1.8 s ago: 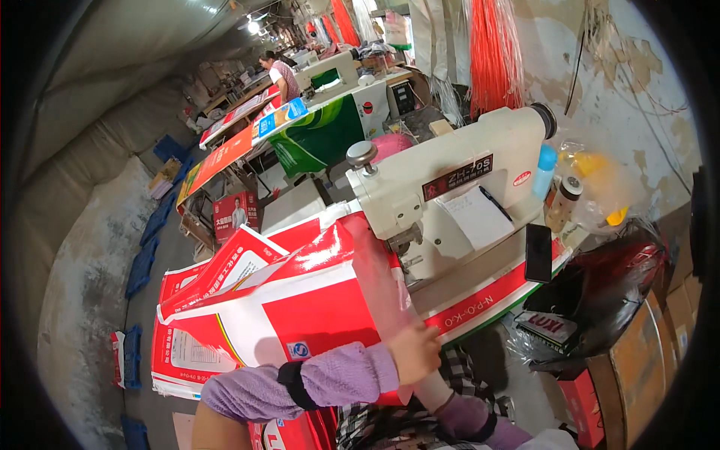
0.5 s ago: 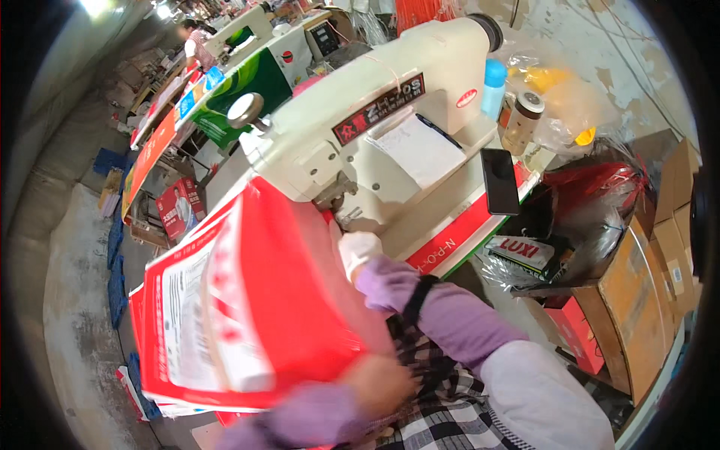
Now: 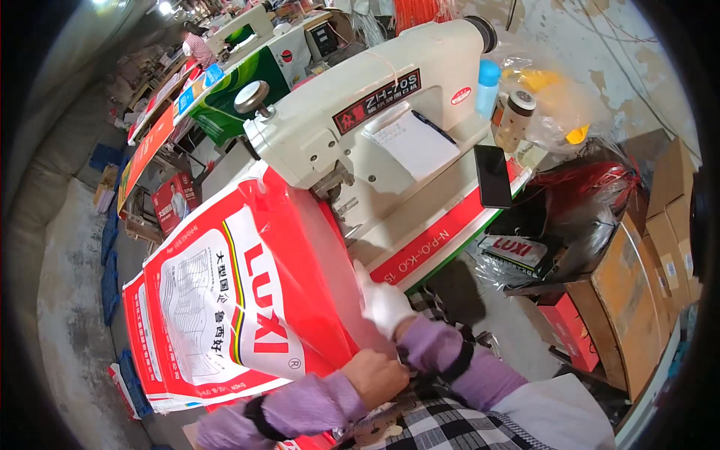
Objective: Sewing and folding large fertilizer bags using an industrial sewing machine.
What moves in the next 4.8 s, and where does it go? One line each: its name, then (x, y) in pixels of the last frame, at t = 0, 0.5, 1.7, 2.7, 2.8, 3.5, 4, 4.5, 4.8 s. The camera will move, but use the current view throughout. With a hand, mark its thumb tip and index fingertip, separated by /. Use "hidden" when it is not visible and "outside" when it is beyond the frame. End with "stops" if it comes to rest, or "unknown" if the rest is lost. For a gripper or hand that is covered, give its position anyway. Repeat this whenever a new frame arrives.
red and white LUXI fertilizer bag: (245, 298) (258, 242) (193, 290) (237, 259) (238, 254) (197, 344) (143, 380) outside (241, 449)
left hand: (395, 385)/(395, 378) (403, 387)/(409, 379) (386, 292)/(394, 251) (214, 372)/(187, 352) (202, 369)/(181, 349) (256, 439)/(270, 426) (275, 449)/(285, 441) outside outside
right hand: (367, 301)/(363, 264) (326, 243)/(327, 235) (362, 370)/(371, 368) (355, 307)/(363, 301) (351, 310)/(358, 305) (290, 338)/(284, 328) (269, 315)/(266, 304) (278, 402)/(263, 403) (308, 365)/(306, 358)

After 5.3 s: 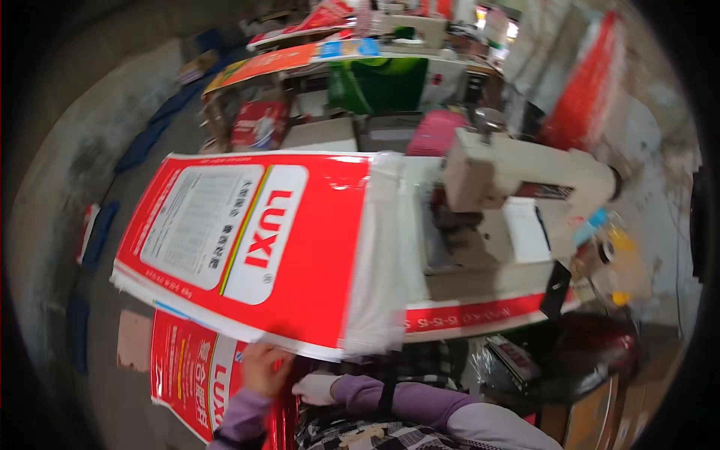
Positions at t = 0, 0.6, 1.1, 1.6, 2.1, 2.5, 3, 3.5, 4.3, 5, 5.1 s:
red and white LUXI fertilizer bag: (248, 236) (248, 236) (244, 223) (243, 223) (244, 225) (236, 265) (255, 275) (203, 285) (334, 299) (316, 205) (295, 231)
left hand: (291, 368)/(286, 354) (346, 295)/(345, 297) (288, 290)/(293, 306) (305, 310)/(302, 307) (301, 325)/(296, 326) (229, 412)/(229, 401) (206, 393)/(204, 397) (87, 274)/(89, 265) (410, 222)/(426, 227) (338, 294)/(329, 283) (370, 355)/(356, 357)
right hand: (307, 396)/(302, 392) (360, 296)/(363, 294) (334, 310)/(346, 299) (310, 315)/(308, 311) (308, 342)/(315, 335) (376, 243)/(382, 240) (400, 257)/(399, 252) (289, 359)/(275, 347) (451, 397)/(450, 386) (431, 280)/(428, 271) (393, 298)/(394, 289)

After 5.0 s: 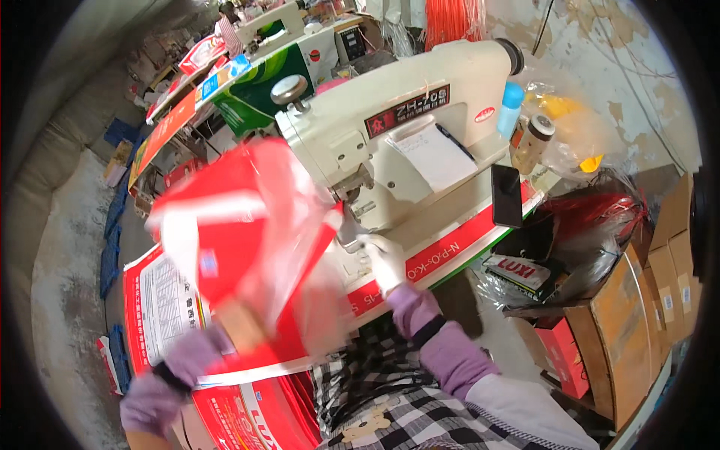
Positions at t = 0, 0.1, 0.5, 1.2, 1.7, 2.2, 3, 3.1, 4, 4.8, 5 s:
red and white LUXI fertilizer bag: (242, 242) (239, 276) (324, 299) (335, 204) (277, 232) (297, 206) (254, 299) (254, 301) (257, 277) (182, 268) (200, 325)
left hand: (273, 315)/(263, 309) (319, 356)/(313, 362) (347, 357)/(357, 339) (377, 372)/(373, 359) (383, 379)/(376, 373) (351, 339)/(358, 313) (115, 401)/(116, 392) (130, 402)/(135, 393) (363, 288)/(361, 265) (198, 357)/(189, 344) (204, 406)/(200, 401)
right hand: (354, 255)/(349, 248) (329, 290)/(327, 282) (358, 291)/(349, 273) (348, 255)/(351, 256) (357, 291)/(358, 251) (337, 241)/(339, 222) (362, 341)/(348, 337) (363, 351)/(346, 349) (373, 352)/(385, 348) (279, 317)/(284, 321) (284, 361)/(280, 345)

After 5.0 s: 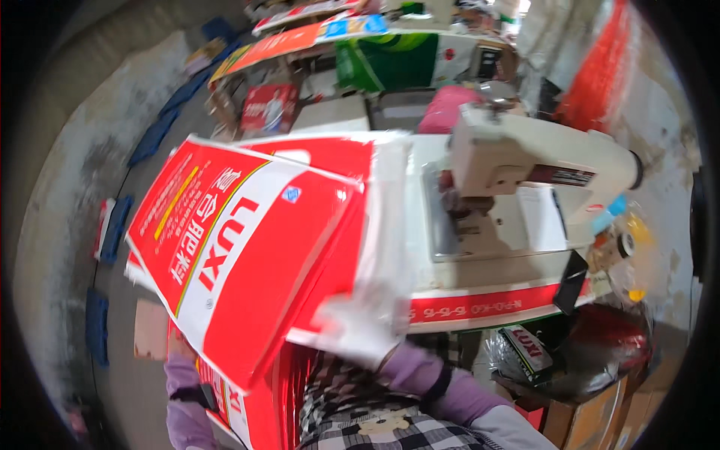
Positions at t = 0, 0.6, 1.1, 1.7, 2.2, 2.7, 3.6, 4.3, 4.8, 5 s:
red and white LUXI fertilizer bag: (236, 247) (193, 391) (215, 367) stops
red and white LUXI fertilizer bag: (326, 157) (326, 157) (326, 157) (326, 157) (256, 230) (248, 230) (243, 247) (249, 267) (213, 282) (233, 257)
left hand: (187, 323)/(186, 315) outside (273, 358)/(268, 348) (357, 288)/(358, 289) (345, 286)/(343, 288) (302, 286)/(311, 286) (269, 371)/(265, 373) (222, 392)/(218, 391) (101, 325)/(114, 318) (168, 163)/(172, 155)
right hand: (321, 330)/(323, 312) (278, 344)/(271, 332) (302, 352)/(302, 351) (365, 281)/(373, 289) (397, 278)/(395, 279) (323, 312)/(332, 291) (303, 314)/(307, 309) (382, 252)/(377, 245) (286, 339)/(275, 327) (322, 339)/(316, 328)

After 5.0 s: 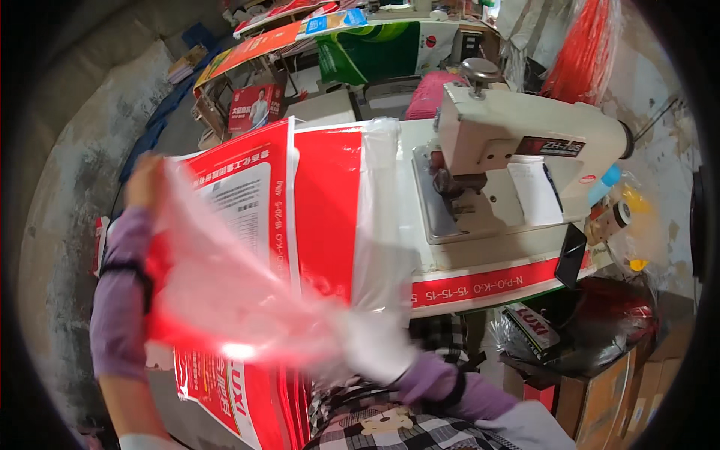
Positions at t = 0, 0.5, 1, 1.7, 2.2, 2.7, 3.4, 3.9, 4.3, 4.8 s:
red and white LUXI fertilizer bag: (231, 259) (363, 260) (352, 262) (306, 222) (323, 223) (325, 236) (295, 194) (302, 210) (337, 193) (311, 180)
left hand: (159, 169)/(162, 161) (411, 181)/(423, 183) (419, 193)/(422, 181) (397, 333)/(399, 312) (411, 348)/(414, 344) (393, 356)/(405, 349) (445, 301)/(439, 286) (441, 369)/(437, 361) (420, 345)/(433, 326) (295, 72)/(290, 70)
right hand: (328, 335)/(321, 324) (475, 361)/(468, 347) (455, 351)/(451, 332) (425, 269)/(409, 259) (416, 341)/(422, 308) (422, 307)/(442, 279) (430, 234)/(439, 216) (428, 292)/(445, 258) (429, 241)/(438, 212) (408, 264)/(409, 261)

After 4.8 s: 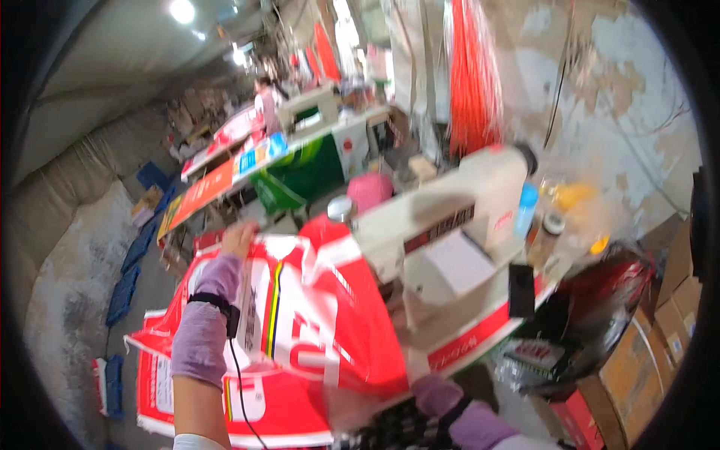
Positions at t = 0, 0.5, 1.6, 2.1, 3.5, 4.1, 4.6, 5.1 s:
red and white LUXI fertilizer bag: (287, 315) (255, 293) (318, 363) (302, 374) (239, 397) outside outside outside
left hand: (243, 237)/(239, 234) (162, 214)/(162, 229) (356, 336)/(352, 314) (398, 345)/(393, 322) outside unknown
right hand: (379, 363)/(381, 360) (375, 358)/(375, 356) (399, 430)/(402, 429) (398, 434)/(414, 436) (337, 384)/(337, 361) outside (322, 428)/(319, 426) outside

